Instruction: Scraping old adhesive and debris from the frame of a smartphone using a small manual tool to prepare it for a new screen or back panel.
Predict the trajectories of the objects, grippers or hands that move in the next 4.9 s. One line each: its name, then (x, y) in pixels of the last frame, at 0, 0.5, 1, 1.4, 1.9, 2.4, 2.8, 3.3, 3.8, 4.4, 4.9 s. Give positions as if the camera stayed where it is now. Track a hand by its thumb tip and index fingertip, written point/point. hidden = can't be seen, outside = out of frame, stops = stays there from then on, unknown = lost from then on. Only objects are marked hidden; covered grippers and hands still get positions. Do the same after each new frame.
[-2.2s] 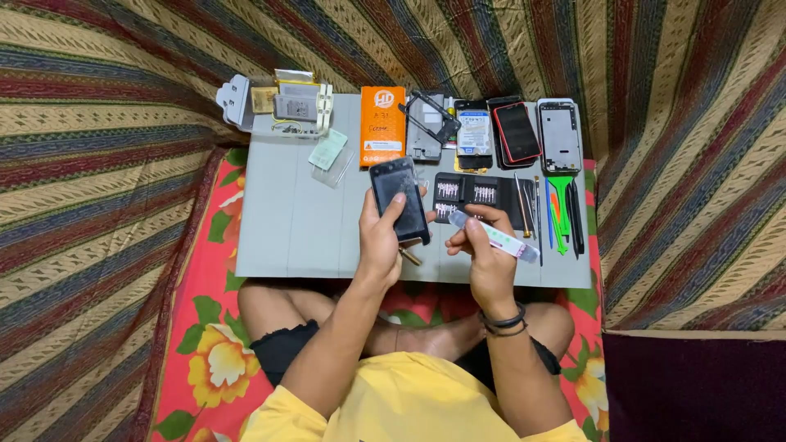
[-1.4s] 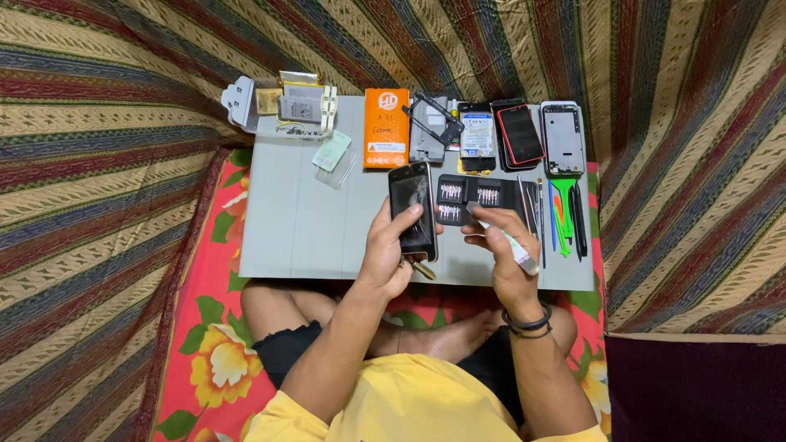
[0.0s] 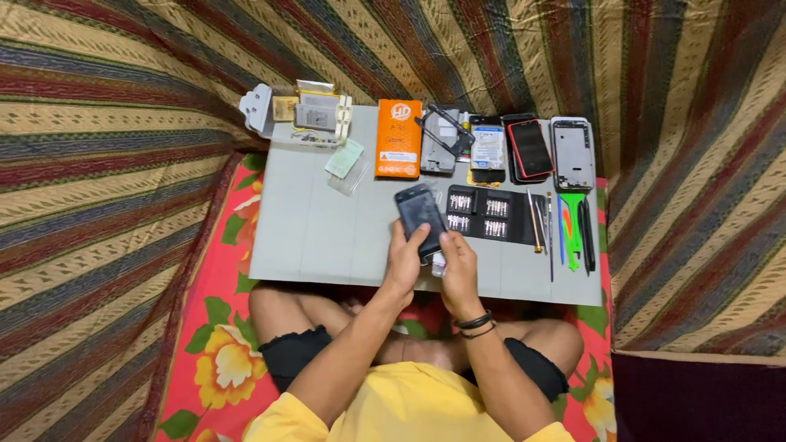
black smartphone: (421, 219) (440, 222) (432, 222) stops
stack of silver batteries with yellow edges: (316, 109) (316, 109) (336, 92) (332, 92) (324, 88) (307, 65) (304, 79) (299, 86) stops
left hand: (426, 227)/(420, 219) (326, 114)/(322, 85) (313, 104)/(321, 73) (313, 114)/(318, 77) (309, 99)/(310, 90) (301, 89)/(295, 79) (299, 96)/(300, 61) (305, 85)/(293, 78) (292, 61)/(286, 77) (311, 78)/(282, 81) (292, 67)/(275, 79)
right hand: (446, 235)/(434, 240) (463, 235)/(452, 241) (456, 233)/(443, 238) stops

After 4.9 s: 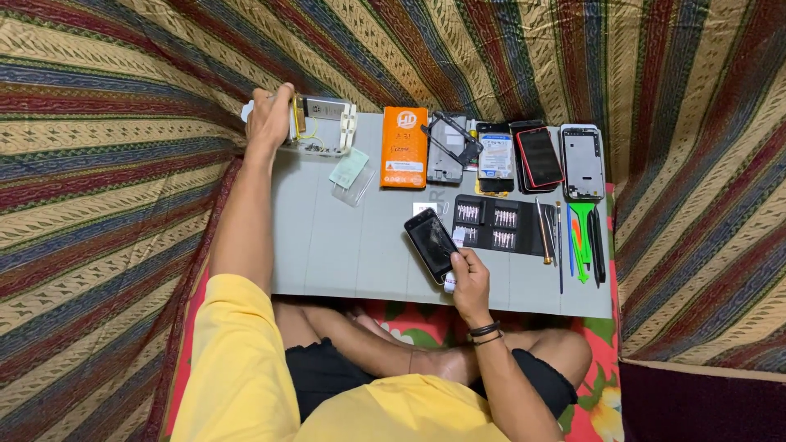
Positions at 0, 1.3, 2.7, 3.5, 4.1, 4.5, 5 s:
black smartphone: (432, 244) (430, 245) (409, 254) stops
stack of silver batteries with yellow edges: (293, 120) (294, 126) (354, 202) (361, 225) (284, 228) (287, 215) (356, 185)
yellow rubber band: hidden hidden hidden (385, 210) (325, 149) hidden hidden
left hand: (290, 87)/(272, 97) (314, 107)/(293, 93) (372, 189)/(361, 160) (382, 218)/(378, 184) (297, 210)/(283, 186) (291, 191)/(277, 172) (343, 161)/(323, 142)
right hand: (456, 254)/(445, 261) (453, 255)/(443, 261) (425, 255)/(435, 245) (394, 212)/(393, 207) (328, 144)/(331, 132) (351, 147)/(354, 143) (363, 196)/(373, 185)

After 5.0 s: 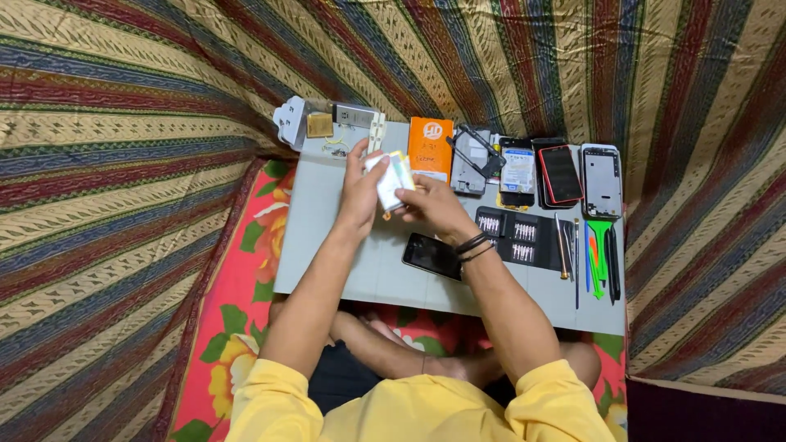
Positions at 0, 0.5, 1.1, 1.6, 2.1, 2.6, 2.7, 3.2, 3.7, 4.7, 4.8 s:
stack of silver batteries with yellow edges: (393, 182) (405, 136) (396, 138) (396, 138) (392, 140) (397, 141) (394, 145) (399, 134) stops
small gold battery: (319, 125) (319, 125) (319, 125) (319, 125) (319, 125) (319, 125) (319, 125) (319, 125) (319, 125) (321, 105) (321, 104)
clear packet with pale green card: (375, 171) (375, 171) (374, 176) (378, 177) (374, 181) (367, 185) (366, 186) (366, 186) (363, 186) stops
left hand: (386, 157)/(365, 139) (343, 195)/(336, 181) (358, 198)/(364, 176) (385, 196)/(365, 164) (389, 197)/(360, 168) (371, 200)/(354, 179) (369, 200)/(353, 180) (373, 199)/(355, 179) (374, 196)/(350, 171) (324, 129)/(328, 120) (320, 122)/(326, 120)
right hand: (400, 192)/(406, 184) (401, 149)/(413, 144) (392, 143)/(411, 135) (395, 143)/(413, 137) (395, 145)/(414, 130) (399, 155)/(417, 127) (399, 169)/(417, 134) (408, 161)/(423, 134) (414, 161)/(428, 135) stops

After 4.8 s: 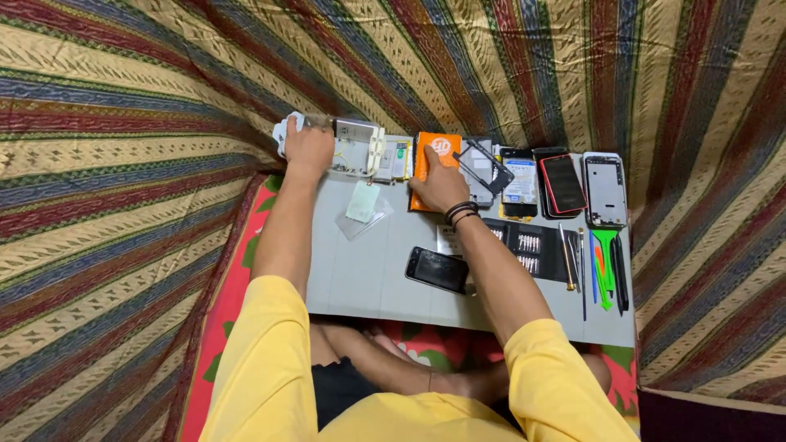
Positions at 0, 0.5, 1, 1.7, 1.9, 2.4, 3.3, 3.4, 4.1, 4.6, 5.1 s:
small gold battery: (318, 124) hidden hidden (399, 165) (388, 169) stops
flat grey battery: (354, 131) (354, 131) (354, 131) (354, 131) (357, 132) (364, 134) (351, 112) (375, 118) (394, 146) (403, 160) (403, 160)
left hand: (317, 142)/(323, 139) (365, 130)/(374, 130) (389, 159)/(388, 159) (382, 156)/(383, 153) (369, 131)/(370, 122) (345, 132)/(349, 128) (344, 111)/(344, 108) (365, 120)/(365, 115) (401, 142)/(397, 137) (394, 141)/(385, 132) (343, 201)/(336, 193)
right hand: (410, 178)/(428, 149) (410, 180)/(427, 150) (413, 182)/(425, 153) (408, 190)/(409, 166) (408, 190)/(417, 167) (406, 189)/(410, 165) (406, 188)/(413, 156) (405, 187)/(417, 154) (411, 184)/(417, 166) (418, 187)/(416, 168) (418, 194)/(416, 178)

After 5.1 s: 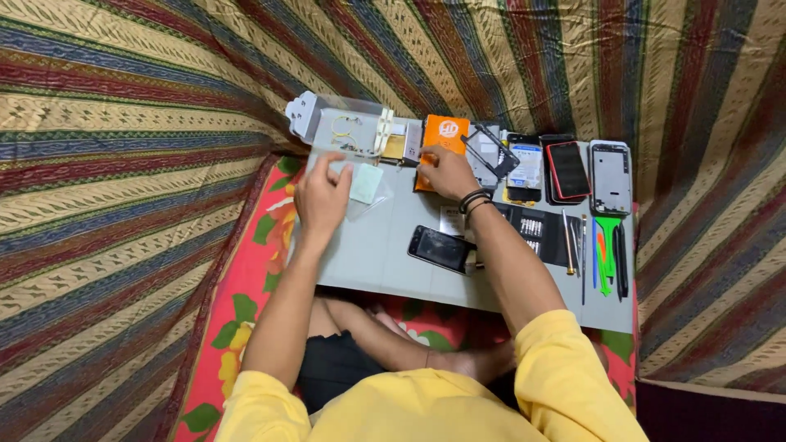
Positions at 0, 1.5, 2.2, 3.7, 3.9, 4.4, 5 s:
left hand: (349, 169)/(342, 161) (440, 274)/(434, 229) (441, 272)/(435, 229) (442, 267)/(436, 226) (446, 273)/(438, 223) (448, 272)/(453, 234) (449, 271)/(452, 234)
right hand: (423, 169)/(422, 153) (475, 265)/(484, 248) (471, 265)/(479, 245) (596, 265)/(597, 257) (607, 284)/(613, 282) (601, 283)/(609, 287) (598, 285)/(610, 289)

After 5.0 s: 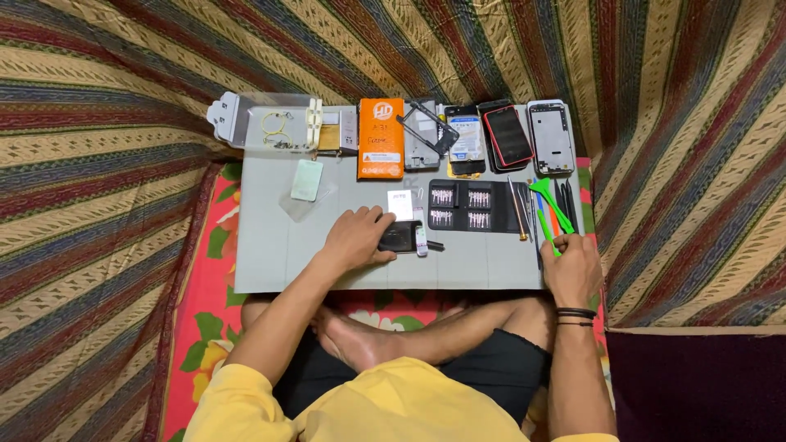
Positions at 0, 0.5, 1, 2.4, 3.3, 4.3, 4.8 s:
black smartphone: (393, 236) (388, 227) (371, 201) (398, 224) (367, 218) (366, 214) (369, 207)
thin green pry tool: (548, 232) (572, 252) (529, 239) (453, 186) (523, 224) (497, 238) (497, 238)
left hand: (393, 255)/(391, 217) (389, 250)/(384, 208) (383, 224)/(361, 189) (402, 215)/(409, 219) (365, 201)/(367, 206) (370, 197)/(371, 199) (365, 196)/(375, 187)
right hand: (547, 245)/(559, 246) (562, 240)/(565, 233) (516, 236)/(529, 223) (426, 228)/(458, 175) (503, 234)/(513, 224) (415, 243)/(419, 233) (432, 244)/(433, 225)

